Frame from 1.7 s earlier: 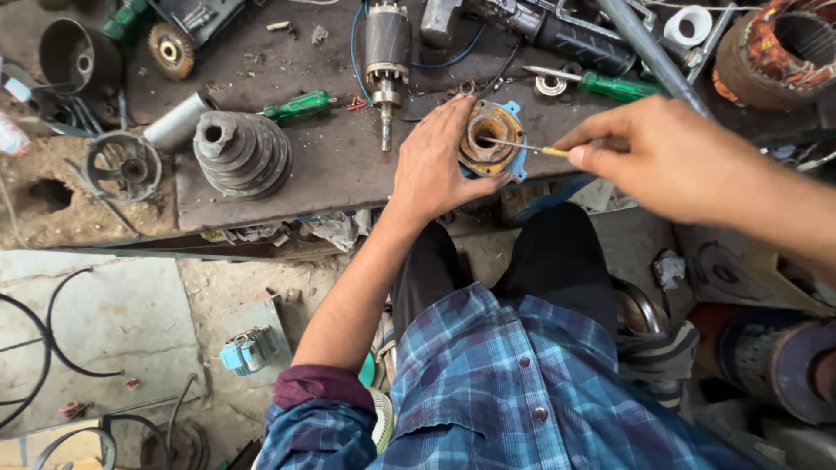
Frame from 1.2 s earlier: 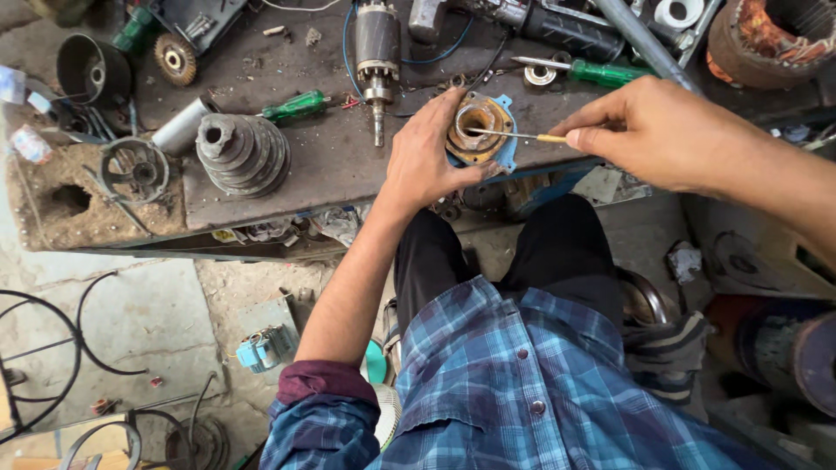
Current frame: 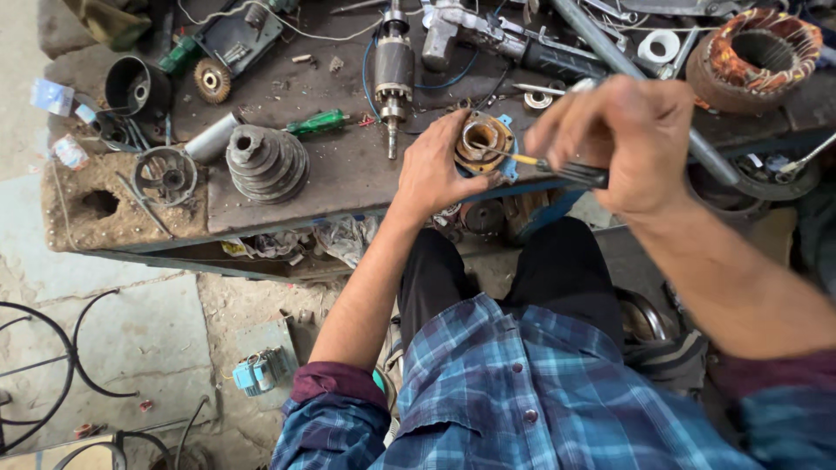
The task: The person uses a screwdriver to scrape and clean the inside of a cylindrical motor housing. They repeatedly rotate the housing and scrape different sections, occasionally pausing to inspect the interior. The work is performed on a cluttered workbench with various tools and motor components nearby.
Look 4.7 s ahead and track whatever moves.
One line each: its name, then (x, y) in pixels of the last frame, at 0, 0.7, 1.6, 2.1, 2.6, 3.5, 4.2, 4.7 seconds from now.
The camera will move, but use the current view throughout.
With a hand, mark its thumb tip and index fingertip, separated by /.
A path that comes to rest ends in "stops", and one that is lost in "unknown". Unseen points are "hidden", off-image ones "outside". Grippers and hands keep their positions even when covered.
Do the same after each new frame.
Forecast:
rusty motor housing with blue flange: (482, 144) (474, 152) (469, 156) (474, 151) (475, 150) (476, 139) (488, 128) (481, 136)
yellow and black screwdriver: (526, 159) (504, 159) (469, 194) (510, 172) (542, 133) (495, 172) (511, 170) (525, 155)
left hand: (492, 177)/(463, 110) (478, 188)/(459, 112) (481, 188)/(452, 119) (479, 184)/(454, 115) (477, 181)/(460, 112) (487, 174)/(453, 109) stops
right hand: (602, 106)/(562, 159) (632, 202)/(561, 222) (452, 263)/(460, 262) (570, 215)/(561, 232) (690, 68)/(638, 127) (514, 222)/(508, 231) (528, 220)/(526, 229) (614, 156)/(589, 193)

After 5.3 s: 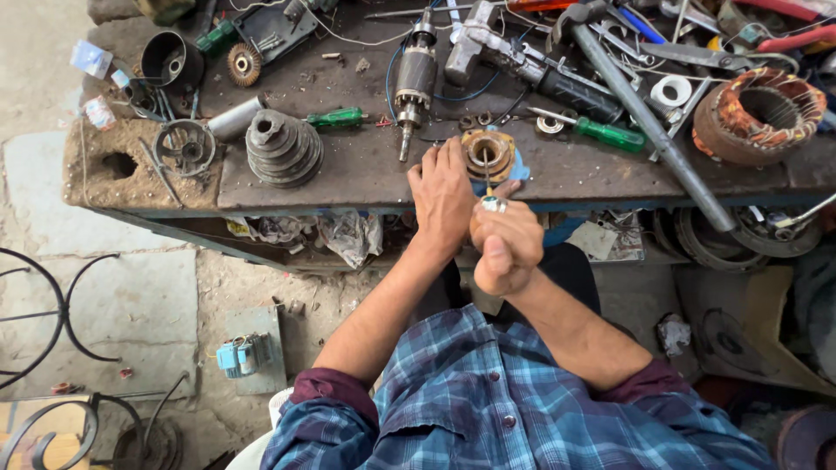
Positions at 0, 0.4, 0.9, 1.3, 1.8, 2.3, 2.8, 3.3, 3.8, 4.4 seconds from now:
rusty motor housing with blue flange: (489, 157) (495, 151) (499, 152) (498, 153) (500, 149) (503, 148) (503, 151) (507, 150) (517, 159) (515, 160)
yellow and black screwdriver: (490, 191) (541, 177) (534, 176) (491, 184) (541, 173) (540, 176) (485, 186) (563, 190) (596, 171) (578, 164)
left hand: (513, 184)/(454, 137) (509, 184)/(469, 122) (510, 179)/(482, 119) (516, 175)/(475, 117) (513, 176)/(477, 119) (516, 175)/(481, 117) (521, 179)/(479, 119) (511, 182)/(499, 112) (514, 190)/(512, 122) (512, 193)/(511, 127)
right hand: (486, 242)/(485, 250) (630, 200)/(598, 227) (600, 200)/(575, 229) (469, 224)/(476, 235) (670, 183)/(603, 217) (622, 191)/(581, 230) (442, 226)/(455, 234) (698, 235)/(623, 243) (751, 137)/(683, 190) (708, 118)/(662, 178)

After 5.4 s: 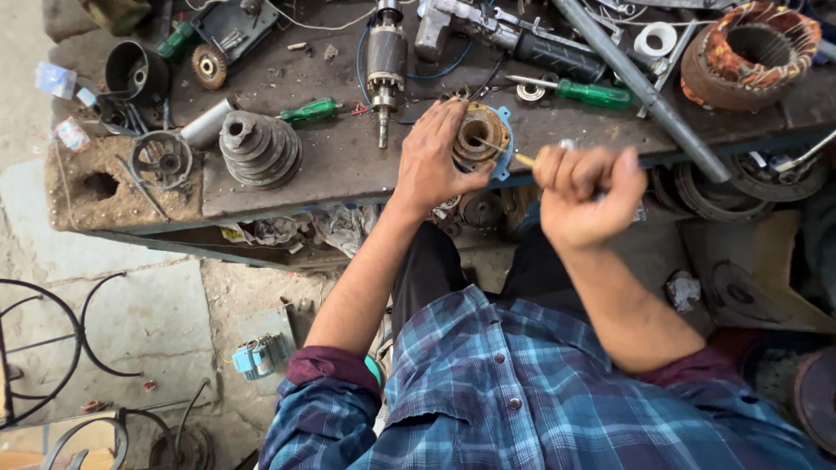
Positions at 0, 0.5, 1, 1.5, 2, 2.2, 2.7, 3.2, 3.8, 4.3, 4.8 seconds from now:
rusty motor housing with blue flange: (481, 138) (473, 135) (474, 133) (472, 144) (474, 139) (472, 139) (473, 128) (474, 145) (476, 134) (478, 157) (475, 147)
yellow and black screwdriver: (525, 159) (532, 116) (527, 96) (523, 79) (520, 65) (543, 99) (502, 79) (467, 61) (550, 140) (610, 131) (535, 99)
left hand: (488, 166)/(463, 101) (485, 165)/(460, 100) (462, 143)/(456, 96) (484, 172)/(460, 110) (487, 169)/(462, 102) (488, 167)/(459, 103) (483, 157)/(460, 101) (486, 173)/(458, 108) (487, 159)/(456, 98) (483, 180)/(468, 122) (483, 181)/(466, 115)
right hand: (639, 152)/(588, 195) (649, 38)/(617, 108) (453, 176)/(455, 197) outside/(380, 9) outside (658, 1)/(615, 56) (452, 157)/(447, 154) outside (610, 130)/(604, 155) (708, 132)/(667, 169) (546, 115)/(557, 118)

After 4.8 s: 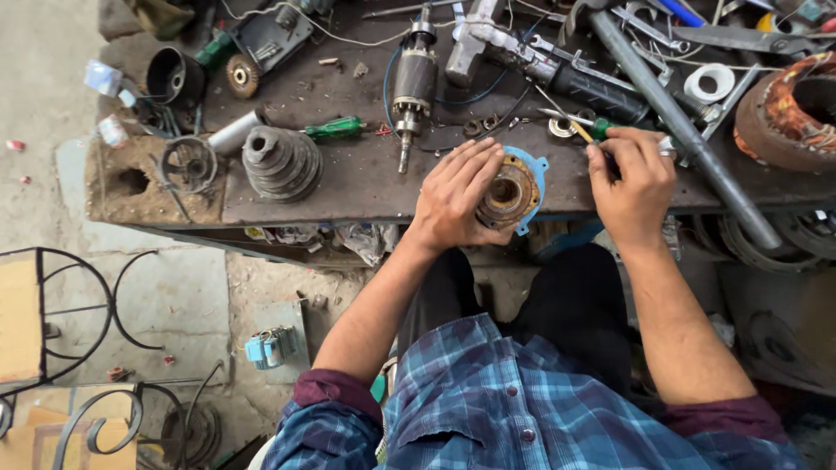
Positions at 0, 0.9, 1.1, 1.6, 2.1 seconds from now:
rusty motor housing with blue flange: (507, 191) (496, 170) (501, 180) (509, 191) (509, 191)
yellow and black screwdriver: (581, 132) (578, 136) (586, 133) (604, 140) (607, 129)
left hand: (513, 219)/(501, 150) (512, 214)/(489, 141) (515, 216)/(490, 144) (487, 130)/(445, 100) (447, 74)/(407, 67)
right hand: (591, 150)/(603, 155) (593, 154)/(607, 168) (606, 161)/(618, 167) (618, 153)/(635, 159) (619, 139)/(636, 147)

